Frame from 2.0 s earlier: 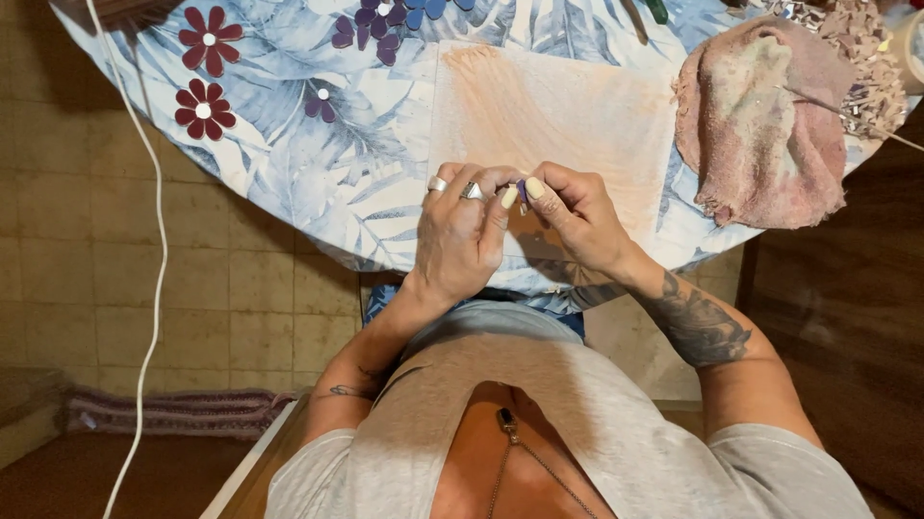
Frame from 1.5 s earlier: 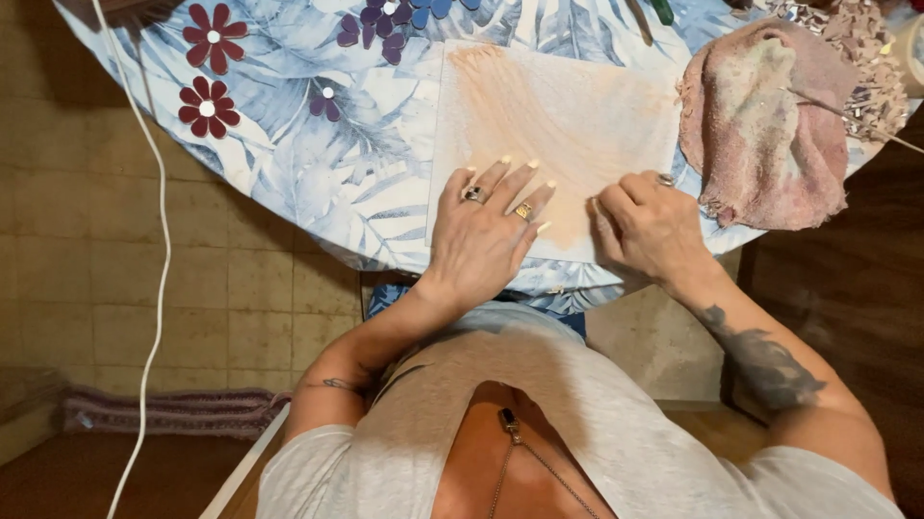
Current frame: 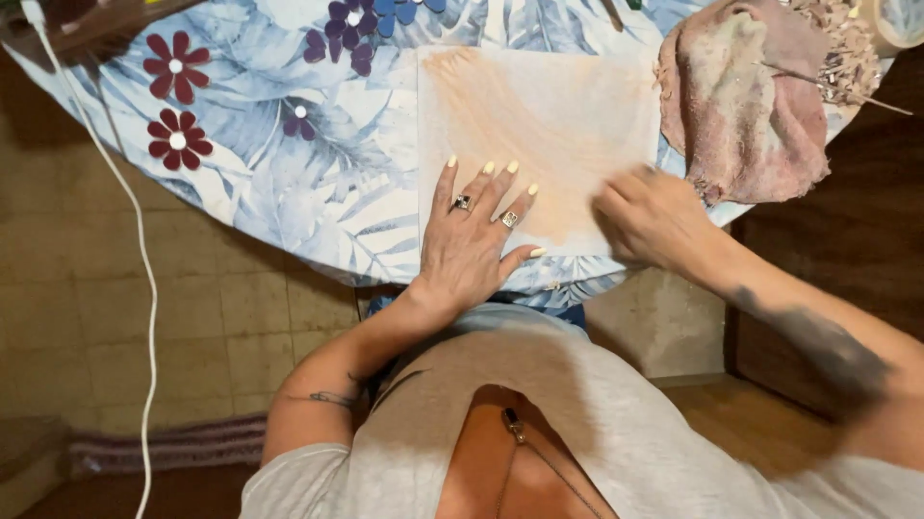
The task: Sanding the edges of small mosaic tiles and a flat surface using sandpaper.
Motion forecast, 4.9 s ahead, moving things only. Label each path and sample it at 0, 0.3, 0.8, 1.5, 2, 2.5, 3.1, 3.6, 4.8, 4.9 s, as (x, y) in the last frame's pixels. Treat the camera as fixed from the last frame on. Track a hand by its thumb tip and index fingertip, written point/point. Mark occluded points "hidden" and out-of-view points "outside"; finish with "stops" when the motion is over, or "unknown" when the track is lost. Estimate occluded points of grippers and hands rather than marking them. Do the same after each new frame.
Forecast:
left hand: (542, 247)/(533, 193) (538, 248)/(528, 191) (547, 254)/(532, 194) (564, 209)/(555, 201) (559, 243)/(542, 193) (540, 258)/(532, 193) (545, 262)/(530, 192) (548, 266)/(529, 194) (537, 215)/(550, 172) (540, 216)/(558, 176)
right hand: (600, 208)/(610, 211) (496, 114)/(514, 132) (677, 207)/(676, 202) (577, 192)/(580, 207) (599, 208)/(616, 204) (462, 70)/(481, 80) (481, 67)/(487, 79) (570, 193)/(585, 191) (571, 187)/(567, 204) (561, 187)/(557, 202)

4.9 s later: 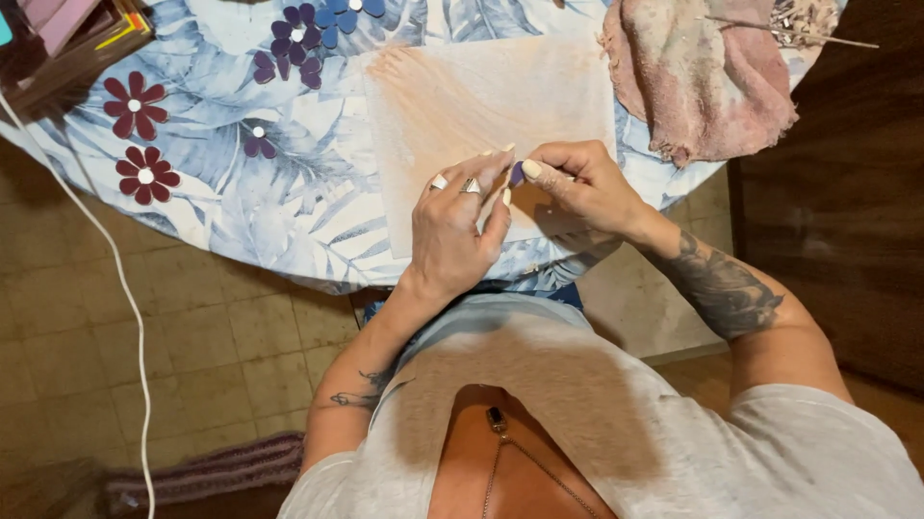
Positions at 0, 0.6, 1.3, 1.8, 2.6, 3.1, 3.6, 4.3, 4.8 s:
left hand: (501, 199)/(511, 157) (509, 213)/(489, 171) (498, 236)/(486, 180) (502, 242)/(485, 180) (504, 193)/(491, 195) (506, 196)/(497, 193) (498, 241)/(487, 185) (499, 247)/(486, 185) (508, 250)/(483, 190)
right hand: (517, 167)/(516, 183) (550, 181)/(565, 182) (540, 174)/(550, 178) (390, 77)/(414, 81) (513, 173)/(519, 184) (520, 181)/(530, 193) (446, 137)/(471, 138) (478, 149)/(500, 147) (598, 187)/(592, 181)

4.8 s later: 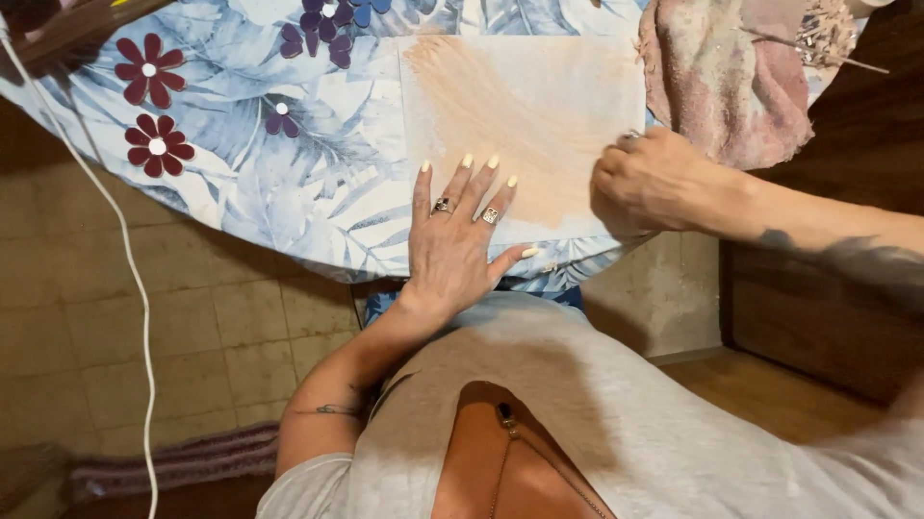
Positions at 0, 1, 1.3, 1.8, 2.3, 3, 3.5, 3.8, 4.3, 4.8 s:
small purple petal-shaped mosaic tile: hidden hidden hidden (555, 178) (543, 188) hidden hidden hidden hidden (550, 159)
left hand: (535, 248)/(513, 186) (529, 254)/(511, 183) (529, 253)/(509, 185) (552, 206)/(552, 166) (540, 206)/(533, 187) (533, 237)/(515, 181) (529, 243)/(513, 180) (534, 246)/(516, 180) (543, 250)/(518, 183) (559, 171)/(532, 130)
right hand: (621, 191)/(615, 185) (483, 105)/(510, 124) (511, 149)/(537, 148) (561, 175)/(567, 199) (553, 188)/(575, 177) (582, 181)/(584, 173) (552, 176)/(561, 179) (537, 156)/(540, 164) (628, 190)/(629, 180) (563, 151)/(562, 165)

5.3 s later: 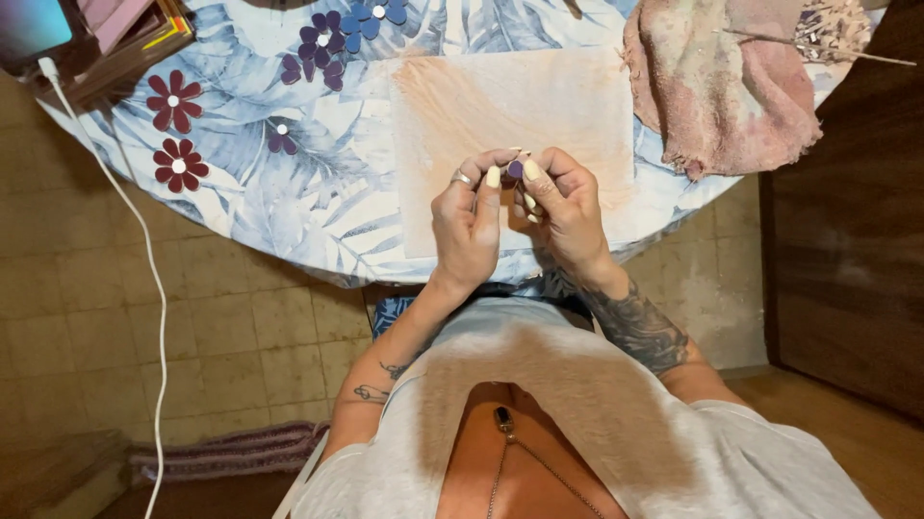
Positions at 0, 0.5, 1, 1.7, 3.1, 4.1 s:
small purple petal-shaped mosaic tile: (514, 170) (513, 178) (499, 181) (481, 185) hidden (492, 172)
left hand: (492, 171)/(510, 149) (517, 194)/(515, 163) (492, 226)/(489, 193) (481, 197)/(476, 178) (496, 240)/(475, 185) (492, 184)/(493, 153)
right hand: (525, 165)/(525, 182) (520, 175)/(520, 186) (501, 135)/(523, 135) (483, 185)/(493, 185) (425, 84)/(441, 88) (491, 158)/(495, 172)

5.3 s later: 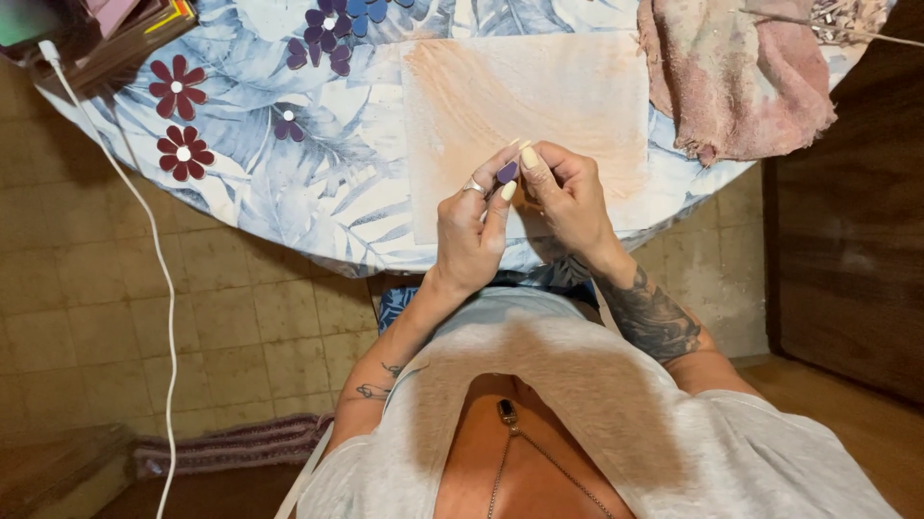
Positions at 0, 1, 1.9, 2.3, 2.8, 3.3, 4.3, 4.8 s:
left hand: (504, 187)/(509, 147) (502, 193)/(508, 152) (517, 222)/(513, 173) (523, 227)/(513, 171) (531, 230)/(513, 175) (500, 177)/(520, 125) (495, 195)/(503, 155) (495, 208)/(499, 174)
right hand: (518, 153)/(514, 185) (510, 172)/(510, 196) (460, 47)/(475, 53) (578, 161)/(585, 157) (610, 181)/(611, 178) (522, 155)/(517, 179) (568, 156)/(580, 167) (437, 49)/(459, 64)

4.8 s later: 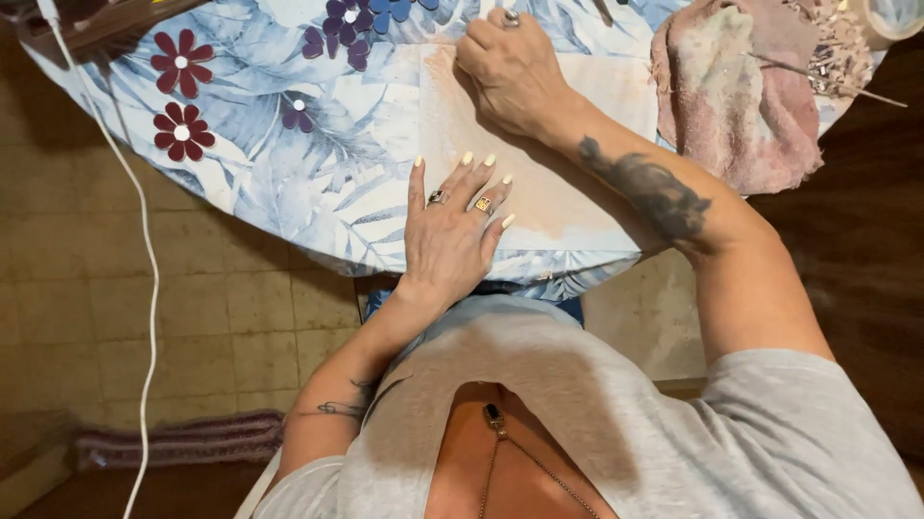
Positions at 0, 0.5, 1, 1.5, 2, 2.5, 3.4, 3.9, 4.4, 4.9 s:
small purple petal-shaped mosaic tile: hidden hidden (529, 175) (526, 176) (520, 181) (503, 185) (497, 185) (451, 180) hidden hidden
left hand: (502, 217)/(509, 184) (515, 222)/(508, 186) (514, 190)/(535, 144) (522, 191)/(539, 148) (520, 194)/(536, 150) (499, 198)/(513, 154) (493, 204)/(501, 160) (454, 188)/(443, 168) (483, 206)/(478, 167) (502, 222)/(495, 180)
right hand: (459, 53)/(479, 70) (582, 192)/(592, 191) (532, 174)/(529, 197) (538, 173)/(532, 206) (544, 192)/(523, 208) (508, 188)/(509, 213) (498, 191)/(502, 215) (459, 170)/(464, 192) (500, 132)/(514, 140) (574, 124)/(575, 120)

